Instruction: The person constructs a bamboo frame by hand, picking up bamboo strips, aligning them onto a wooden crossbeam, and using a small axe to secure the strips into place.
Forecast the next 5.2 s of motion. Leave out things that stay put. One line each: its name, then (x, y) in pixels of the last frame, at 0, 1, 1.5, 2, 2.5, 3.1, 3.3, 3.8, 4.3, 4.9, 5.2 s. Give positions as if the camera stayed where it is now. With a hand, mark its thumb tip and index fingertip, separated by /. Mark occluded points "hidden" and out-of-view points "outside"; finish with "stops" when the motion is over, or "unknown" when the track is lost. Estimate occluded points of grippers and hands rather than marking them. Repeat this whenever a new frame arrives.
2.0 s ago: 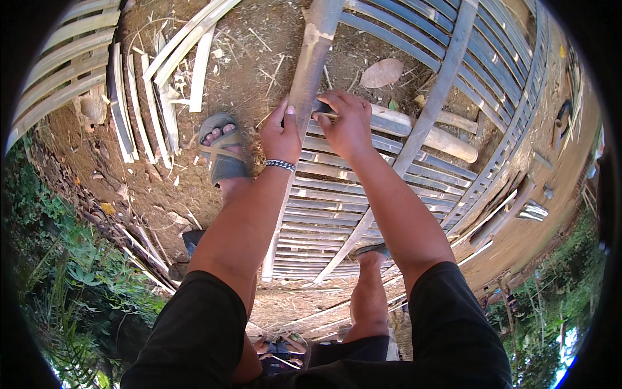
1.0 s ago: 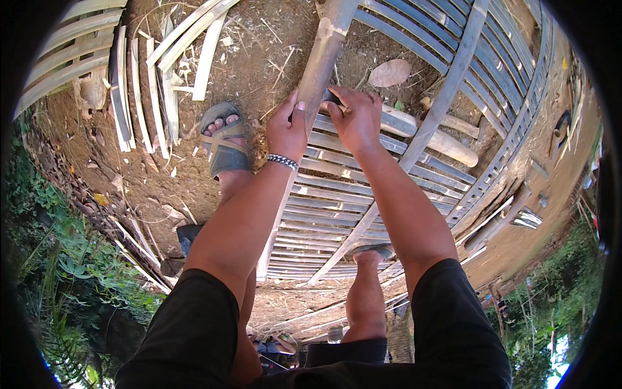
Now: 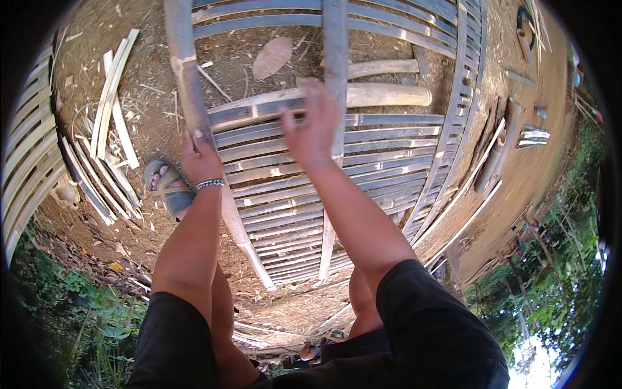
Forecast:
small axe with wooden handle: (391, 66) (391, 66) (391, 66) (391, 66) (391, 66) (388, 63) (396, 69) (427, 131) (377, 154) (326, 162) (364, 178)
black plastic bag: hidden hidden hidden hidden hidden hidden hidden hidden (209, 280) (186, 284) (153, 301)
dark bamboo strip: (267, 108) (273, 111) (275, 115) (277, 114) (278, 114) hidden hidden hidden hidden hidden hidden
left hand: (197, 131)/(187, 128) (198, 124)/(187, 120) (204, 129)/(194, 124) (203, 130)/(192, 125) (203, 130)/(192, 126) (206, 127)/(194, 123) (202, 130)/(191, 124) (189, 163)/(178, 153) (221, 291)/(226, 294) (195, 300)/(196, 299) (152, 315)/(146, 308)
right hand: (285, 111)/(307, 82) (327, 100)/(349, 94) (330, 104)/(351, 99) (330, 105)/(352, 100) (340, 95)/(362, 94) (387, 52)/(402, 58) (405, 56)/(404, 63) (413, 150)/(427, 133) (380, 186)/(384, 159) (330, 206)/(329, 176) (363, 217)/(369, 189)

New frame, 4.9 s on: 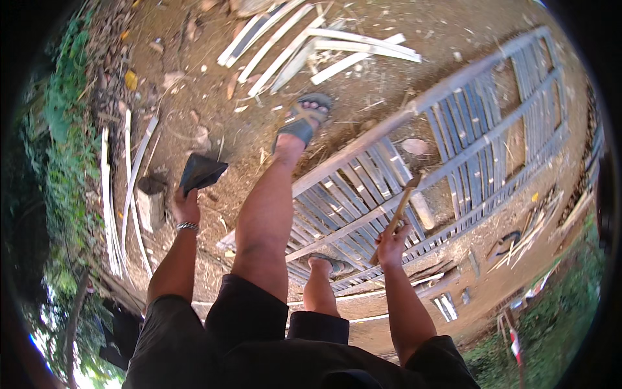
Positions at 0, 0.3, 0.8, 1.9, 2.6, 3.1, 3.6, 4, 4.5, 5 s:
small axe with wooden handle: (399, 210) (403, 231) (394, 232) (381, 198) (386, 202) (386, 228) (398, 240) (383, 243) (394, 238) (380, 213)
black plastic bag: (200, 172) (205, 154) outside outside outside outside stops
left hand: (189, 191)/(187, 190) (179, 164)/(180, 152) (409, 2)/outside (399, 6)/outside (401, 2)/outside (356, 199)/(355, 200) (354, 241)/(354, 244) (349, 256)/(354, 253) (368, 150)/(366, 147) (375, 132)/(374, 129)
right hand: (383, 228)/(395, 216) (385, 246)/(398, 236) (372, 246)/(383, 238) (348, 217)/(365, 209) (355, 224)/(372, 215) (350, 242)/(366, 231) (362, 246)/(359, 246) (350, 257)/(349, 259) (361, 250)/(360, 252) (352, 229)/(353, 231)

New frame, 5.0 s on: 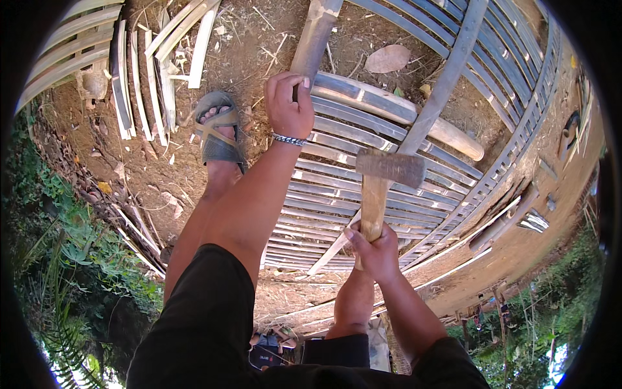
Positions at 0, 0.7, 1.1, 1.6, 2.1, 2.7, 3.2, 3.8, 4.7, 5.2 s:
small axe with wooden handle: (375, 194) (360, 109) (345, 107) (347, 100) (352, 95) (354, 106) (345, 66) (336, 53) (362, 59) (363, 60)
left hand: (302, 82)/(299, 80) (305, 78)/(303, 74) (303, 76)/(300, 72) (303, 78)/(302, 72) (302, 79)/(303, 72) (307, 77)/(305, 72) (286, 76)/(284, 74) (284, 75)/(281, 72) (299, 75)/(295, 72) (299, 75)/(296, 70)
right hand: (346, 233)/(352, 232) (354, 152)/(358, 149) (343, 151)/(349, 148) (348, 140)/(356, 116) (352, 137)/(361, 113) (355, 147)/(361, 129) (348, 104)/(359, 81) (356, 89)/(348, 86) (353, 101)/(365, 83) (353, 101)/(365, 82)

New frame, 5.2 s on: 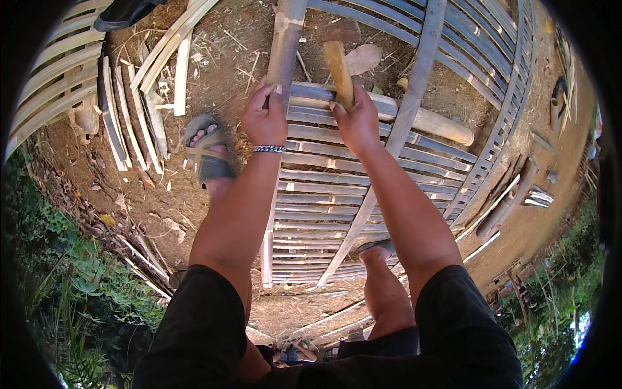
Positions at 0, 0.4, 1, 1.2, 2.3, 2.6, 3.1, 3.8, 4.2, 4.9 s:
small axe with wooden handle: (337, 64) (338, 64) (305, 98) (311, 101) (322, 99) (314, 104) (358, 104) (363, 97) (383, 115) (320, 102)
right hand: (334, 106)/(343, 86) (334, 106)/(343, 86) (334, 128)/(329, 101) (343, 133)/(334, 107) (343, 132)/(338, 105) (346, 134)/(335, 108) (349, 135)/(344, 108) (343, 133)/(343, 108) (344, 130)/(342, 107) (344, 128)/(345, 116)

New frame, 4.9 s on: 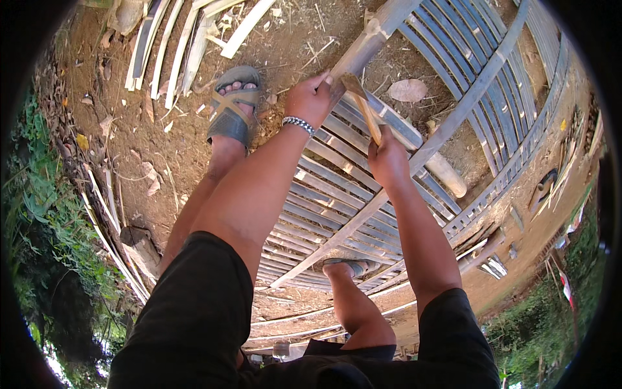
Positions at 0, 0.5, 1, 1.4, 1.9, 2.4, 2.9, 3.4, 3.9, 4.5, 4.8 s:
small axe with wooden handle: (364, 109) (416, 148) (380, 219) (384, 221) (371, 188) (367, 119) (360, 123) (360, 173) (370, 213) (351, 214) (349, 202)
left hand: (330, 80)/(329, 73) (331, 79)/(326, 72) (326, 66)/(313, 71) (326, 69)/(316, 71) (332, 69)/(323, 69) (333, 71)/(325, 74) (333, 74)/(326, 73) (332, 75)/(318, 69) (283, 24)/(271, 25) outside outside
right hand: (376, 140)/(380, 131) (394, 175)/(399, 171) (359, 243)/(360, 240) (359, 242)/(360, 240) (353, 217)/(358, 211) (354, 159)/(367, 143) (344, 152)/(356, 140) (347, 203)/(358, 192) (358, 239)/(365, 229) (326, 231)/(328, 227) (327, 221)/(328, 218)

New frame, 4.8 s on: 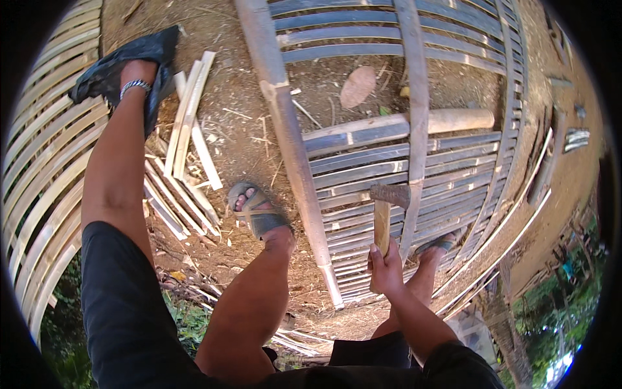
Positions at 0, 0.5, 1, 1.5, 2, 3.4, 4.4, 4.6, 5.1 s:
small axe with wooden handle: (383, 217) (397, 214) (406, 225) (421, 228) (437, 202) (439, 144) (433, 146) (472, 156) (444, 150)
black plastic bag: (131, 66) (126, 67) (131, 77) (133, 83) stops
left hand: (148, 59)/(140, 65) (130, 67)/(118, 73) (112, 97)/(106, 92) (206, 108)/(205, 103) (417, 127)/(412, 123) (412, 124)/(413, 121) (389, 135)/(376, 110) stops
right hand: (372, 246)/(374, 239) (383, 242)/(384, 239) (393, 254)/(395, 248) (410, 257)/(411, 248) (427, 230)/(426, 222) (436, 174)/(444, 156) (435, 175)/(440, 157) (447, 179)/(456, 161) (443, 177)/(449, 162)

